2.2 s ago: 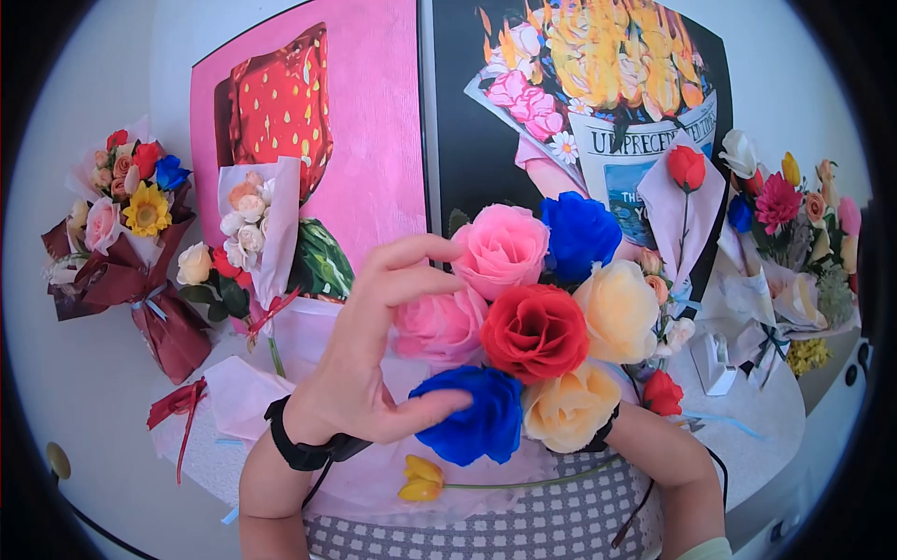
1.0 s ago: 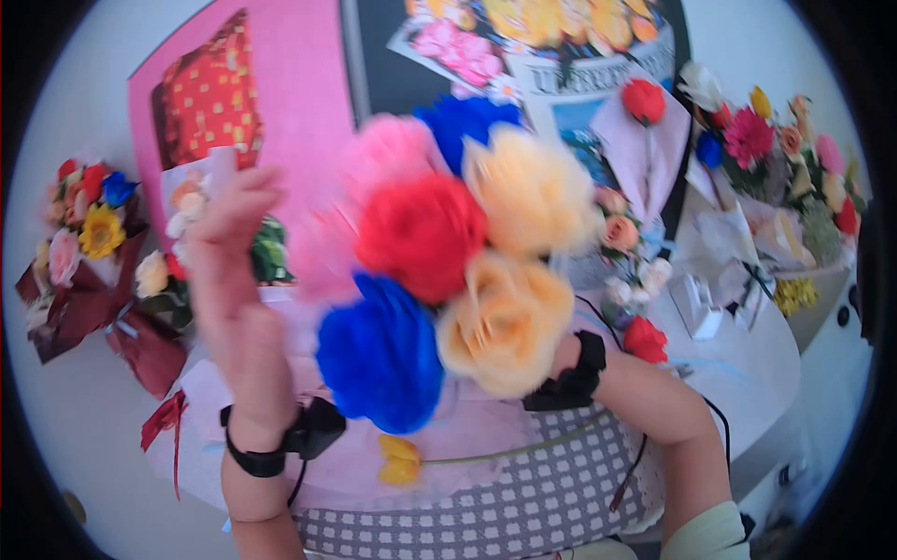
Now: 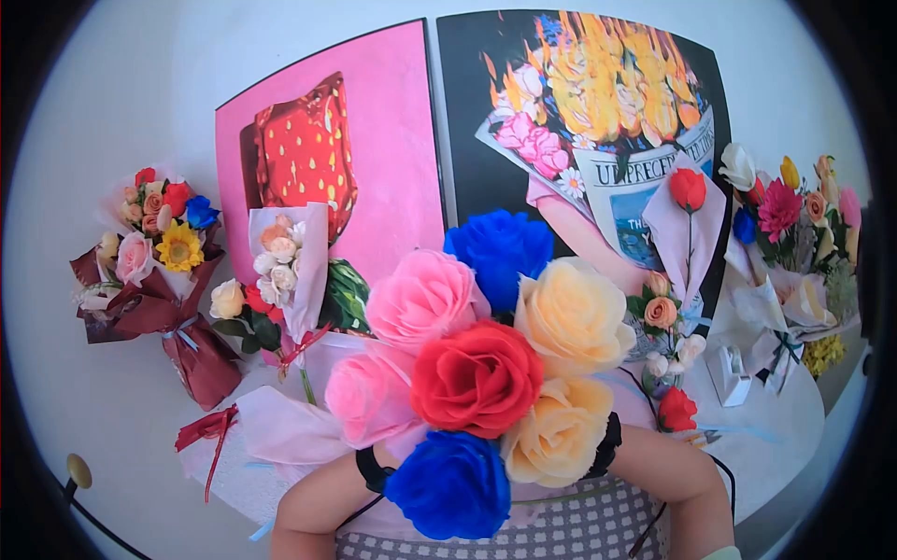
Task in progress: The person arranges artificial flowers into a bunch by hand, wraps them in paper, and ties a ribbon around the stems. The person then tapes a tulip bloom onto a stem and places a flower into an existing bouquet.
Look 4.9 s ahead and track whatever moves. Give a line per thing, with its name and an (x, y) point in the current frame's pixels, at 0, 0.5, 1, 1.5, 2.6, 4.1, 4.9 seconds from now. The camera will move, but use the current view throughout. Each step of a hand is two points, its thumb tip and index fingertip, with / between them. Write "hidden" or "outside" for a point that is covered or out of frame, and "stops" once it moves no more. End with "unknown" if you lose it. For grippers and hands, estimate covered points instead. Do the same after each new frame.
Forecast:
bunch of multicolored artificial roses: (479, 375) (481, 390) (395, 317) (408, 279) (389, 282) (254, 241) (380, 256)
single red rose wrapped in pink paper: (687, 231) (687, 231) (687, 231) (687, 231) (687, 231) (689, 225) (693, 208)
left hand: (471, 379)/(456, 345) (447, 397)/(435, 373) (472, 346)/(475, 346) (496, 344)/(494, 321) (479, 334)/(474, 330) (335, 269)/(344, 273) (458, 316)/(444, 327)
right hand: (491, 423)/(481, 394) (448, 414)/(450, 369) (472, 397)/(488, 349) (481, 375)/(494, 361) (467, 412)/(475, 379) (692, 278)/(701, 281) (690, 268)/(692, 273)

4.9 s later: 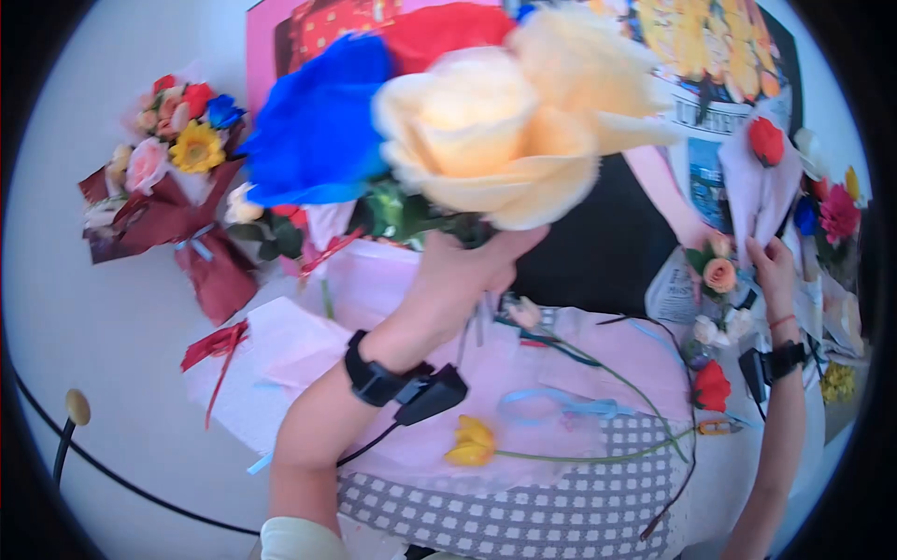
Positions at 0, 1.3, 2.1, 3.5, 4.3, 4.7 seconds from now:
bunch of multicolored artificial roses: (442, 140) (411, 136) (495, 259) (414, 191) (392, 230) (385, 204)
single red rose wrapped in pink paper: (761, 179) (635, 159) (609, 138) (558, 169) (540, 155) (543, 160)
left hand: (531, 226)/(510, 237) (502, 202)/(501, 206) (486, 294)/(478, 295) (518, 228)/(509, 214) (490, 244)/(481, 230) (509, 227)/(488, 197)
right hand: (750, 240)/(750, 246) (618, 252)/(609, 239) (561, 256)/(563, 234) (550, 266)/(559, 260) (522, 276)/(541, 262) (526, 282)/(537, 256)

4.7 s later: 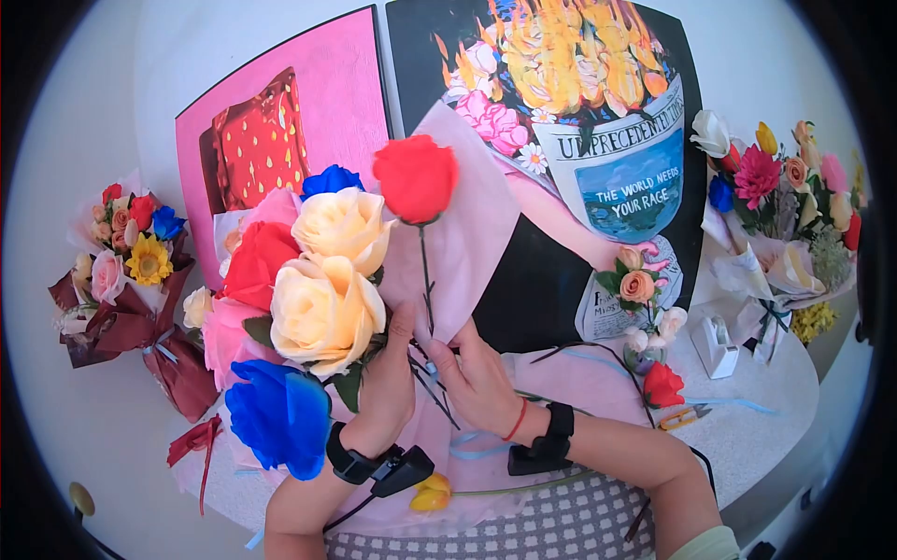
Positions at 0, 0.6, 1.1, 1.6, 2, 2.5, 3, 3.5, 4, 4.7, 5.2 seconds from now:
bunch of multicolored artificial roses: (301, 308) (310, 301) (348, 309) (341, 294) (319, 316) (385, 283) (418, 287) (464, 327) (452, 349) (423, 360) (421, 344)
single red rose wrapped in pink paper: (426, 241) (465, 216) (392, 168) (493, 216) (443, 241) (467, 208) (451, 163) (475, 179) (505, 203) (467, 210) (470, 217)
left hand: (402, 308)/(385, 285) (416, 315)/(412, 326) (439, 343)/(426, 354) (439, 325)/(434, 329) (423, 314)/(408, 307) (447, 339)/(427, 313) (466, 359)/(447, 321) (469, 380)/(469, 356) (222, 307)/(261, 259) (419, 269)/(415, 256) (406, 248)/(402, 235)
right hand: (432, 348)/(440, 324) (462, 310)/(458, 296) (432, 329)/(414, 312) (467, 319)/(464, 296) (446, 340)/(448, 306) (428, 382)/(420, 338) (455, 351)/(444, 319) (506, 378)/(488, 357) (504, 358)/(489, 337) (458, 345)/(468, 294) (474, 340)/(475, 294)

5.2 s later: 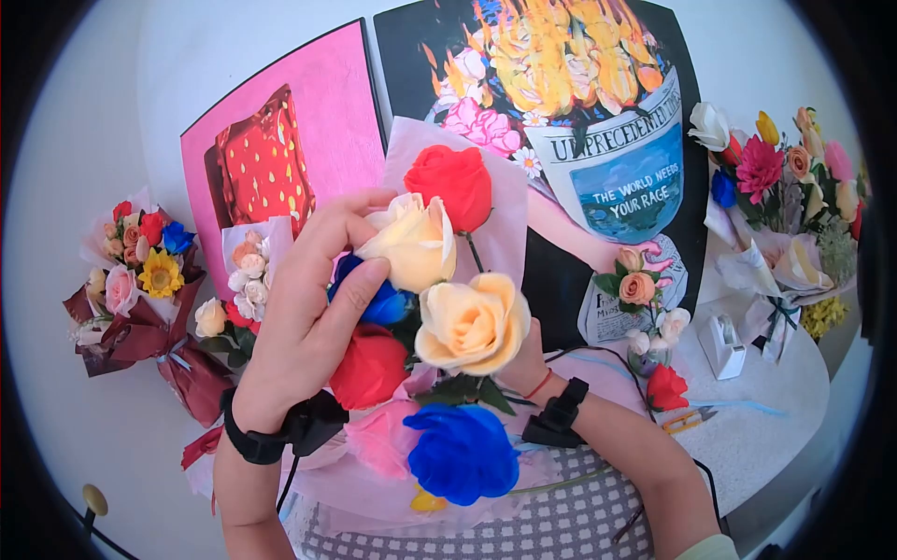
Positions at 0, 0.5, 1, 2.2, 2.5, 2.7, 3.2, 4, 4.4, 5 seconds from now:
bunch of multicolored artificial roses: (421, 350) (456, 333) (449, 342) (438, 335) (434, 308) (448, 304) (451, 306) (483, 303) (411, 360) (357, 343)
single red rose wrapped in pink paper: (465, 224) (471, 177) (458, 187) (465, 219) (480, 202) (489, 193) (483, 181) (473, 173) (419, 219) (362, 228)
left hand: (382, 265)/(380, 252) (362, 291)/(374, 229) (363, 276)/(355, 271) (406, 246)/(430, 188) (367, 270)/(369, 217) (374, 327)/(363, 295) (376, 290)/(374, 287) (404, 350)/(386, 291) (399, 370)/(399, 334) (459, 313)/(463, 300)
right hand: (473, 345)/(472, 301) (462, 349)/(467, 316) (460, 344)/(463, 316) (464, 346)/(466, 315) (465, 336)/(472, 309) (461, 336)/(467, 312) (471, 332)/(469, 308) (481, 332)/(476, 311) (453, 363)/(452, 338) (459, 349)/(452, 328)

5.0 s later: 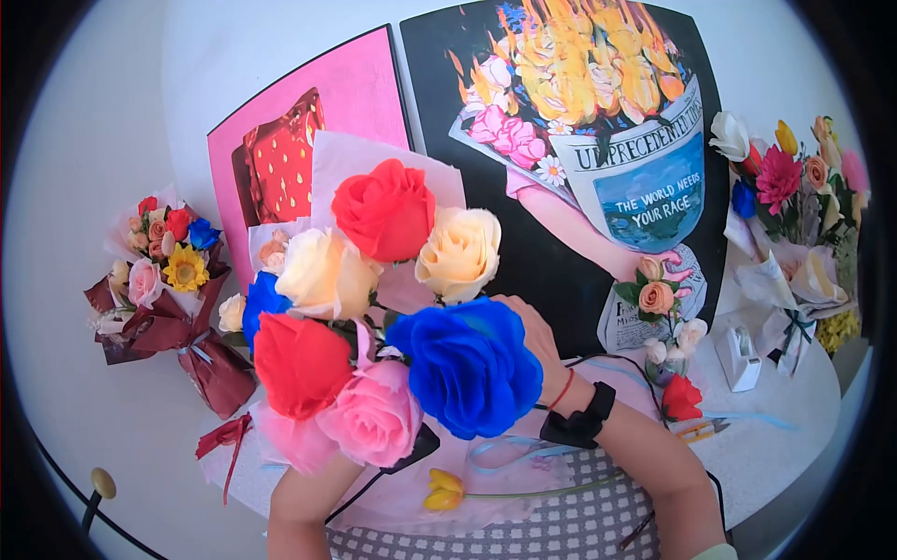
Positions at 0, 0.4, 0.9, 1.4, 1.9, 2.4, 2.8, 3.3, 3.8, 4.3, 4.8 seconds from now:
bunch of multicolored artificial roses: (381, 343) (406, 340) (443, 328) (446, 328) (455, 347) (440, 312) (447, 304) (454, 326) (463, 321) (455, 334) (424, 286)
single red rose wrapped in pink paper: (390, 231) (440, 242) (471, 223) (489, 221) (504, 236) (492, 222) (497, 216) (517, 227) (531, 226) (507, 228) (469, 190)
left hand: (482, 317)/(487, 304) (490, 341)/(495, 310) (518, 336)/(517, 306) (516, 332)/(511, 303) (477, 353)/(471, 323) (496, 344)/(487, 313) (498, 335)/(487, 305) (481, 354)/(469, 323) (486, 347)/(471, 316) (447, 354)/(433, 323) (481, 350)/(476, 313)
right hand: (481, 352)/(475, 331) (495, 315)/(497, 296) (511, 335)/(511, 298) (506, 326)/(499, 294) (506, 335)/(501, 295) (528, 325)/(515, 338) (506, 344)/(504, 321) (539, 338)/(501, 333) (585, 354)/(553, 340) (553, 336)/(538, 342) (481, 346)/(510, 257)

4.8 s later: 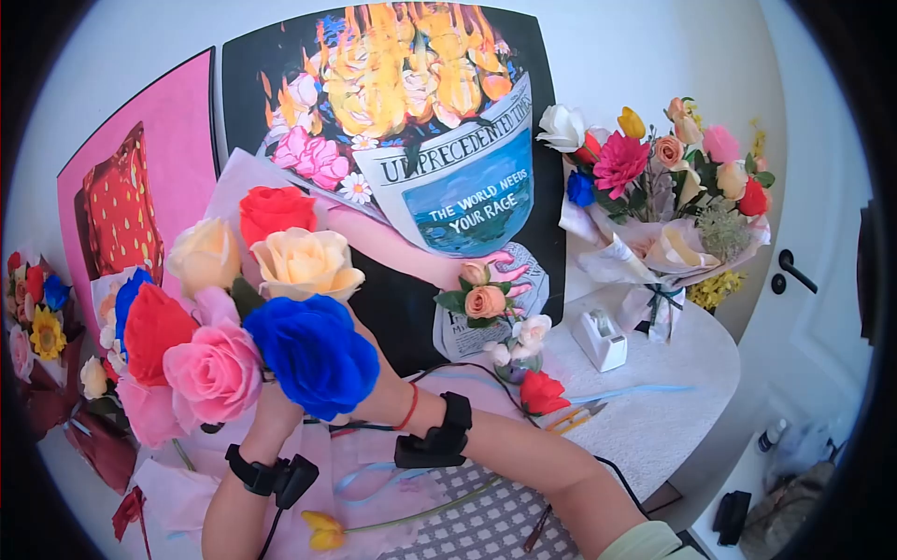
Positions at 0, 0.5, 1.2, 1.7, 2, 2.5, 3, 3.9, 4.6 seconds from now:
bunch of multicolored artificial roses: (238, 329) (226, 326) (253, 358) (266, 347) (280, 370) (289, 391) (286, 387) (280, 387) (270, 387)
single red rose wrapped in pink paper: (269, 221) (237, 218) (281, 233) (317, 245) (329, 263) (338, 271) (336, 263) (326, 258) (310, 270)
left hand: (318, 383)/(305, 346) (312, 361)/(289, 321) (307, 380)/(297, 367) (303, 398)/(294, 383) (319, 392)/(309, 376) (293, 421)/(285, 403) (274, 448)/(268, 428) (247, 468)/(245, 446) (238, 454)/(241, 431)
right hand: (289, 387)/(296, 293) (312, 342)/(309, 302) (229, 278)/(212, 285) (567, 72)/(569, 73) (601, 103)/(593, 103) (586, 134)/(583, 130) (605, 121)/(605, 117) (598, 124)/(603, 115) (613, 122)/(610, 119)

